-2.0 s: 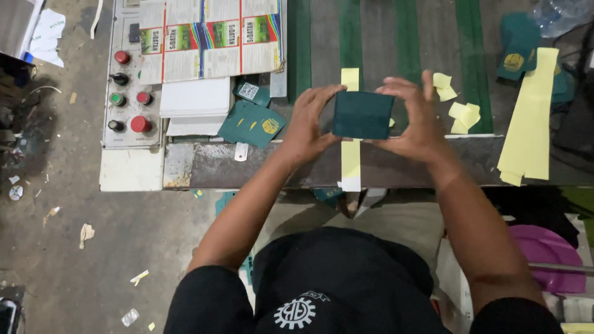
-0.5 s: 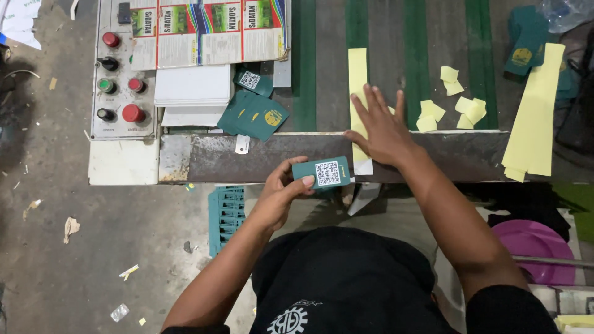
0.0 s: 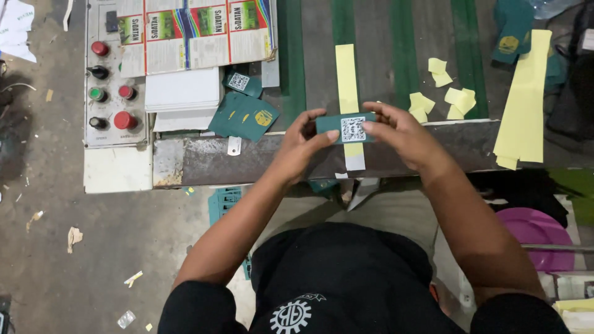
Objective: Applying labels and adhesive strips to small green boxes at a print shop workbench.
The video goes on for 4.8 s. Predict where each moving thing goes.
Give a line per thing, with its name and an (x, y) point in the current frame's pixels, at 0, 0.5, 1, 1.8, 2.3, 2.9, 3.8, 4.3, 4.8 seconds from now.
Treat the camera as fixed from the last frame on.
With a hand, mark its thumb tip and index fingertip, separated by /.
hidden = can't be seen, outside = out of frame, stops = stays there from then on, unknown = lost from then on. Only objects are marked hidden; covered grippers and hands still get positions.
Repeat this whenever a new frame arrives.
stack of green cards: (345, 129) (361, 92) (361, 95) (363, 94) (360, 92) (354, 92) stops
yellow and white adhesive strip: (349, 107) (349, 107) (349, 107) (349, 107) (349, 75) (341, 105) (345, 105) (350, 111) (344, 113)
left hand: (333, 134)/(327, 113) (352, 92)/(339, 99) (352, 96)/(339, 104) (351, 110)/(353, 91) (346, 109)/(349, 93) (346, 110)/(347, 94) stops
right hand: (371, 122)/(361, 109) (378, 84)/(375, 89) (377, 87)/(375, 93) (371, 90)/(376, 85) (352, 47)/(357, 28) (362, 89)/(357, 81) (364, 106)/(357, 100) (360, 107)/(362, 101) (367, 114)/(362, 104)

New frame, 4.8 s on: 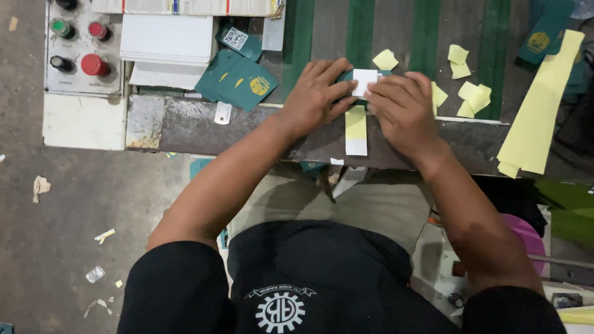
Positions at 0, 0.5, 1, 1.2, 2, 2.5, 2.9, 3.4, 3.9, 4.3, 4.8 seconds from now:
stack of green cards: (364, 84) (362, 86) (357, 86) (355, 84) (358, 84) (358, 83) (359, 78) (349, 78) (357, 101) (340, 110) (327, 103)
yellow and white adhesive strip: (357, 108) (361, 95) (358, 85) (357, 83) (361, 85) (355, 82) (359, 83) (348, 81) (344, 108) (337, 107) (332, 113)
left hand: (350, 101)/(352, 83) (351, 101)/(352, 84) (344, 103)/(352, 83) (344, 103)/(350, 84) (345, 101)/(345, 60) (359, 101)/(353, 68) (348, 128)/(326, 93) (319, 121)/(307, 98) (351, 124)/(346, 68) (343, 122)/(338, 72) (330, 120)/(330, 75)
right hand: (373, 107)/(370, 96) (365, 129)/(369, 127) (367, 85)/(375, 81) (367, 81)/(373, 77) (358, 63)/(373, 17) (396, 78)/(408, 63) (347, 84)/(392, 45) (338, 90)/(374, 42) (365, 135)/(401, 69) (323, 142)/(349, 84) (332, 138)/(370, 67)

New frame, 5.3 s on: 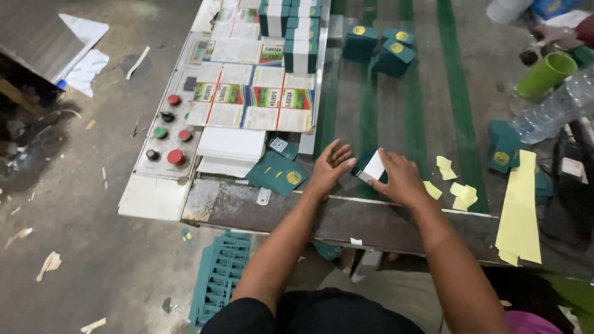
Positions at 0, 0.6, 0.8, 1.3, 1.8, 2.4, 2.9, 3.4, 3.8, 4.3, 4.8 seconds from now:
stack of green cards: (373, 167) (357, 158) (340, 148) (254, 70) (261, 39) (267, 31) (266, 35) (275, 19) stops
yellow and white adhesive strip: (374, 167) (355, 156) (339, 148) (254, 70) (260, 38) (267, 31) (266, 34) (274, 19) stops
yellow and white adhesive strip: (517, 203) (517, 203) (517, 203) (517, 203) (517, 203) (517, 203) (517, 203) (517, 203) (517, 203) (509, 186) (538, 185)
left hand: (351, 162)/(338, 139) (341, 145)/(342, 158) (325, 141)/(326, 150) (240, 65)/(233, 77) (251, 29)/(245, 45) (265, 26)/(259, 41) (263, 27)/(255, 45) (321, 114)/(312, 94) (354, 209)/(352, 193) (352, 208)/(349, 200) (347, 206)/(344, 199)
right hand: (371, 182)/(381, 148) (366, 174)/(354, 159) (358, 170)/(374, 138) (351, 139)/(366, 114) (349, 141)/(362, 121) (348, 139)/(360, 119) (348, 141)/(360, 121) (359, 130)/(368, 118) (418, 139)/(420, 138) (491, 214)/(511, 216) (514, 211)/(520, 217)

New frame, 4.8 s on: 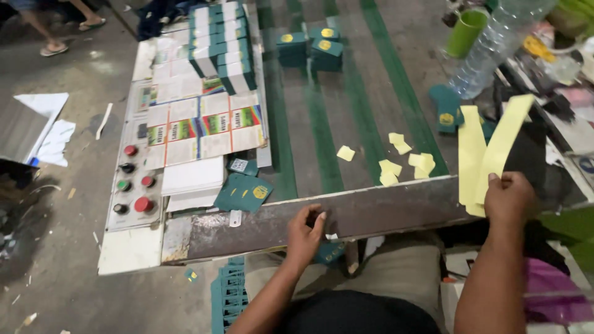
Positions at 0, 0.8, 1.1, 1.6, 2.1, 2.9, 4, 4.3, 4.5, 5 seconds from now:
yellow and white adhesive strip: (502, 147) (327, 164) (326, 153) (321, 162) (330, 161) (331, 160) (318, 175) (324, 185) stops
stack of green cards: (291, 49) (291, 49) (291, 49) (291, 49) (291, 49) (291, 49) (291, 49) (291, 49) (291, 49) (290, 91)
left hand: (324, 215)/(320, 210) (331, 207)/(333, 215) (332, 205)/(334, 208) (333, 211)/(332, 211) (333, 210)/(332, 207) (332, 213)/(333, 211) (328, 203)/(323, 207) (320, 144)/(313, 145) (295, 94)/(290, 94) (292, 83)/(286, 74)
right hand: (492, 177)/(499, 180) (346, 197)/(357, 182) (339, 205)/(342, 192) (337, 210)/(341, 192) (337, 206)/(344, 194) (339, 205)/(338, 204) (370, 144)/(375, 140) (356, 138)/(362, 139) (355, 141)/(361, 141) (355, 145)/(361, 143)

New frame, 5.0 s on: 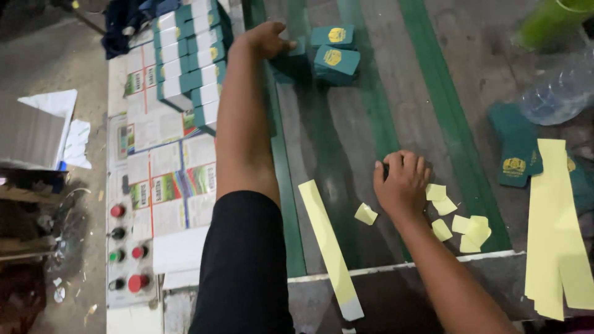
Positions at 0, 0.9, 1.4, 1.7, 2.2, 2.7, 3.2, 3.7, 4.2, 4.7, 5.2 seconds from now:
yellow and white adhesive strip: (329, 248) (329, 248) (329, 248) (329, 248) (329, 248) (329, 248) (336, 231) (335, 243) (327, 293) stops
stack of green cards: (291, 61) (287, 83) (289, 87) (292, 92) (296, 91) (283, 132) (289, 294) (296, 289) (357, 214) (348, 204) (347, 199)
left hand: (292, 44)/(284, 27) (292, 87)/(285, 64) (293, 91)/(285, 69) (297, 98)/(289, 68) (300, 95)/(287, 62) (292, 154)/(260, 88) (308, 314)/(269, 254) (315, 310)/(276, 249) (351, 234)/(350, 180) (343, 224)/(318, 175) (345, 222)/(311, 175)
right hand: (380, 164)/(389, 163) (381, 174)/(389, 171) (380, 173)/(388, 170) (381, 175)/(389, 172) (382, 170)/(390, 168) (384, 150)/(392, 151) (328, 201)/(329, 173) (329, 219)/(336, 183) (358, 238)/(364, 172) (354, 227)/(360, 172) (353, 226)/(369, 168)

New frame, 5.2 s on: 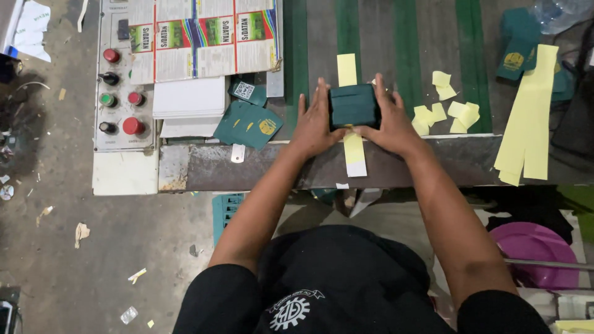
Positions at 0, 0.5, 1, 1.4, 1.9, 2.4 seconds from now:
stack of green cards: (354, 106) (352, 104) (352, 105) (352, 104) (371, 121) (358, 121)
left hand: (346, 134)/(323, 81) (347, 128)/(323, 87) (346, 129)/(322, 86) (344, 126)/(322, 85) (336, 141)/(319, 69) (334, 112)/(337, 123)
right hand: (354, 136)/(379, 76) (354, 132)/(375, 79) (355, 129)/(377, 77) (356, 131)/(373, 82) (375, 142)/(398, 106) (383, 145)/(398, 93)

